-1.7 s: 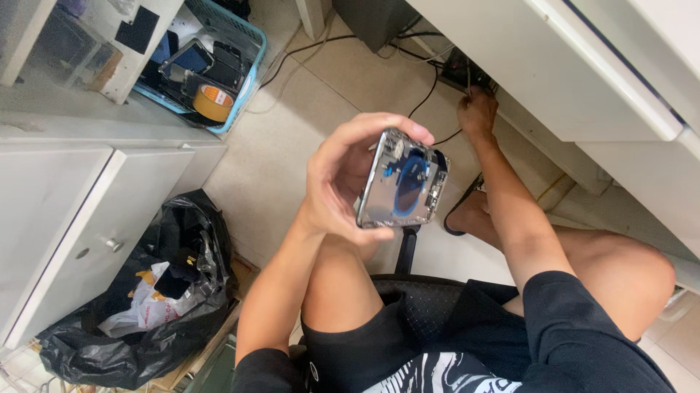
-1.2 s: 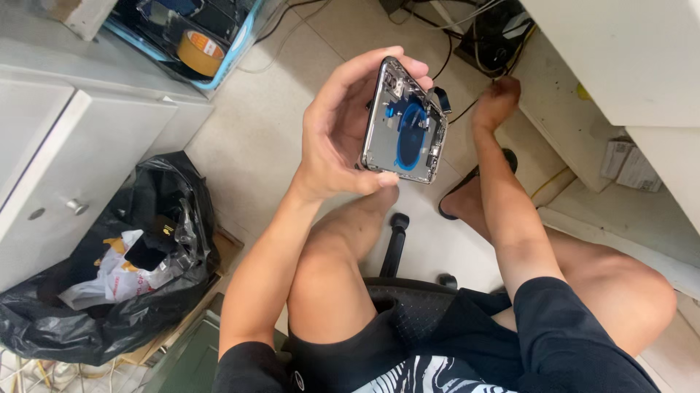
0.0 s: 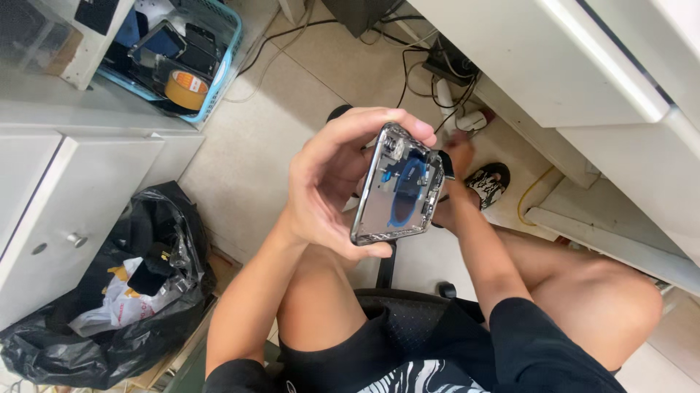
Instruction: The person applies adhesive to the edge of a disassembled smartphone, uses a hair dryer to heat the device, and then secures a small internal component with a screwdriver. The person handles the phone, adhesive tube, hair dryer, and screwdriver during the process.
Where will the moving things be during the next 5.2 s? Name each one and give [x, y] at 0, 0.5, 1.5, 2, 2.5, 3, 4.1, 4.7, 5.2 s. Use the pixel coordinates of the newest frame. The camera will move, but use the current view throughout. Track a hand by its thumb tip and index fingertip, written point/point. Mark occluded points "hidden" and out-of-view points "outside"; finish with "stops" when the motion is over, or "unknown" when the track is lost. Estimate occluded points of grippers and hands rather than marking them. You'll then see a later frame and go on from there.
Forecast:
open phone housing with blue-ringed coil: [399, 186] [377, 208] [628, 387] outside outside outside outside outside outside
white and purple hair dryer: [464, 120] [474, 155] outside outside outside [693, 392] outside outside outside
left hand: [389, 259]/[390, 116] [329, 248]/[376, 120] outside/[681, 233] outside outside outside outside outside outside
right hand: [449, 126]/[454, 130] [468, 153]/[473, 172] outside outside outside outside outside outside outside

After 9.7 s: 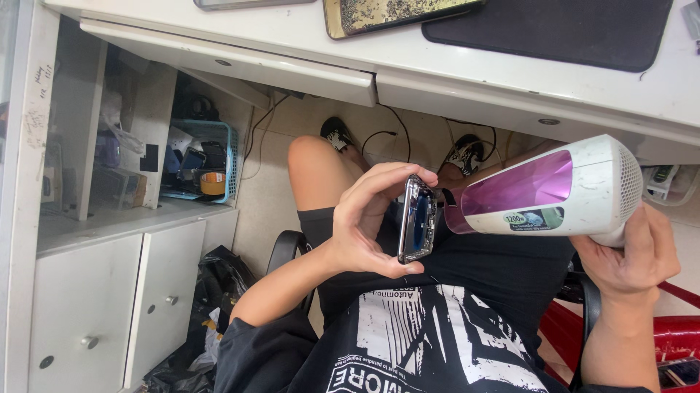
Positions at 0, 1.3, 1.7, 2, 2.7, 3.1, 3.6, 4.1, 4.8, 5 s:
open phone housing with blue-ringed coil: [417, 219] [417, 220] [418, 220] [417, 219] [418, 219] [418, 218] [417, 229] [409, 270] [410, 280] [412, 270]
white and purple hair dryer: [557, 192] [552, 194] [551, 192] [552, 191] [553, 191] [552, 191] [561, 190] [601, 230] [591, 239] [584, 251]
left hand: [422, 268]/[414, 168] [421, 269]/[413, 169] [422, 269]/[414, 169] [422, 269]/[414, 169] [422, 270]/[414, 169] [422, 269]/[414, 169] [420, 283]/[413, 177] [408, 343]/[397, 217] [413, 346]/[404, 222] [416, 333]/[408, 212]
right hand: [566, 217]/[629, 191] [565, 217]/[624, 195] [561, 217]/[626, 193] [564, 215]/[625, 193] [567, 213]/[628, 193] [568, 214]/[626, 195] [569, 213]/[629, 193] [585, 229]/[635, 211] [588, 229]/[637, 213] [591, 233]/[643, 216]

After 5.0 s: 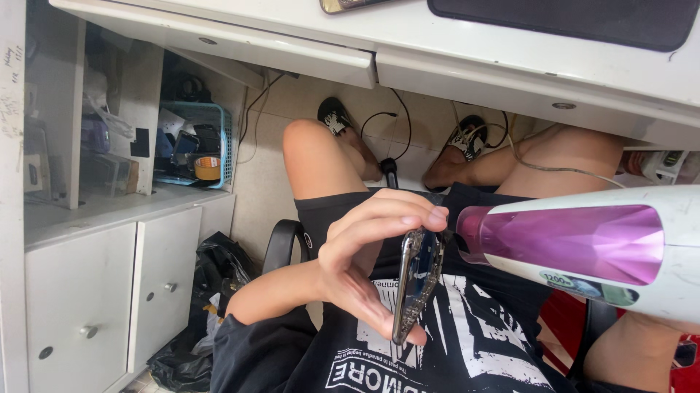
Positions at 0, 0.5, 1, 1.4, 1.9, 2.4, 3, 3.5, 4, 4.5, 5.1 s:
open phone housing with blue-ringed coil: [418, 278] [421, 267] [422, 266] [422, 265] [420, 241] [423, 237] [419, 232] [413, 226] stops
white and purple hair dryer: [599, 249] [589, 241] [587, 232] [587, 230] [598, 223] [595, 212] [592, 197] [587, 227] [585, 203] [584, 189] [578, 183]
left hand: [422, 344]/[414, 217] [428, 325]/[419, 206] [430, 324]/[420, 204] [429, 322]/[420, 203] [426, 299]/[413, 182] [429, 294]/[417, 178] [425, 287]/[411, 172] [421, 286]/[401, 166] stops
right hand: [607, 229]/[667, 212] [608, 225]/[667, 207] [607, 221]/[665, 202] [607, 219]/[665, 200] [608, 217]/[668, 197] [594, 212]/[659, 185] [594, 208]/[644, 172] [579, 234]/[642, 184] [582, 208]/[635, 174] [589, 203]/[640, 170] [584, 201]/[643, 175]

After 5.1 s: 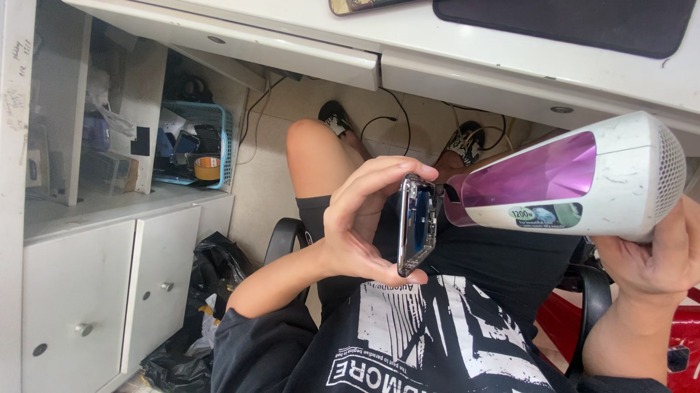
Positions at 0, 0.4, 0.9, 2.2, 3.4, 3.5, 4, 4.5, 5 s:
open phone housing with blue-ringed coil: [417, 223] [415, 219] [423, 211] [469, 170] [466, 173] [466, 174] [457, 169] [432, 159] [453, 161]
white and purple hair dryer: [576, 182] [578, 183] [579, 170] [613, 161] [601, 150] [602, 149] [600, 155] [606, 157] [614, 149]
left hand: [423, 281]/[409, 166] [422, 273]/[405, 162] [430, 263]/[418, 154] [471, 211]/[478, 115] [468, 214]/[475, 117] [467, 214]/[475, 117] [458, 201]/[462, 106] [416, 169]/[435, 91] [456, 198]/[459, 107]
right hand: [582, 200]/[638, 175] [584, 202]/[643, 176] [592, 197]/[669, 176] [637, 198]/outside [625, 186]/outside [625, 186]/[699, 160] [616, 188]/[697, 165] [620, 198]/outside [630, 192]/outside

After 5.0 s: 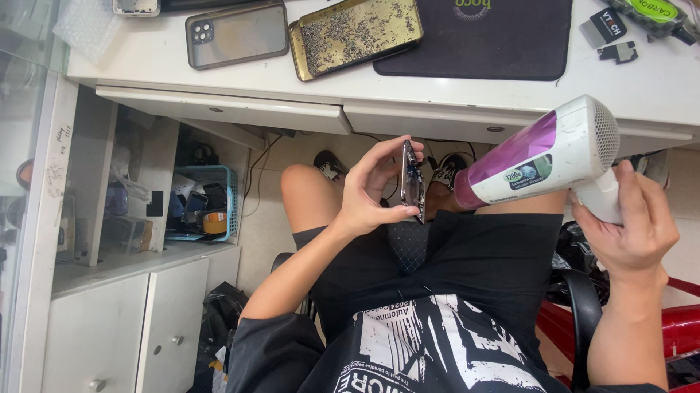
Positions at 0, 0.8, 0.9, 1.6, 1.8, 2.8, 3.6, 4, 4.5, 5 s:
open phone housing with blue-ringed coil: [413, 181] [414, 187] [413, 187] [317, 196] [373, 130] [471, 29] stops
white and purple hair dryer: [550, 156] [523, 154] [522, 155] [424, 174] hidden hidden hidden hidden hidden hidden
gold tray of small screws: [355, 34] [355, 34] [355, 34] [355, 34] [355, 34] [355, 34] [356, 43] outside outside outside
left hand: [417, 211]/[407, 137] [415, 216]/[408, 140] [415, 216]/[408, 141] [270, 186]/[312, 132] [324, 86]/[388, 77] [480, 27]/outside [355, 85]/[349, 5] [279, 40]/outside [232, 16]/outside outside
right hand: [576, 191]/[619, 161] [555, 182]/[596, 154] [553, 182]/[595, 153] [453, 193]/[462, 173] [425, 156]/[436, 150] [412, 141]/[409, 128] [428, 172]/[439, 166] [425, 174]/[432, 165] [430, 182]/[434, 172] [433, 182]/[437, 165]

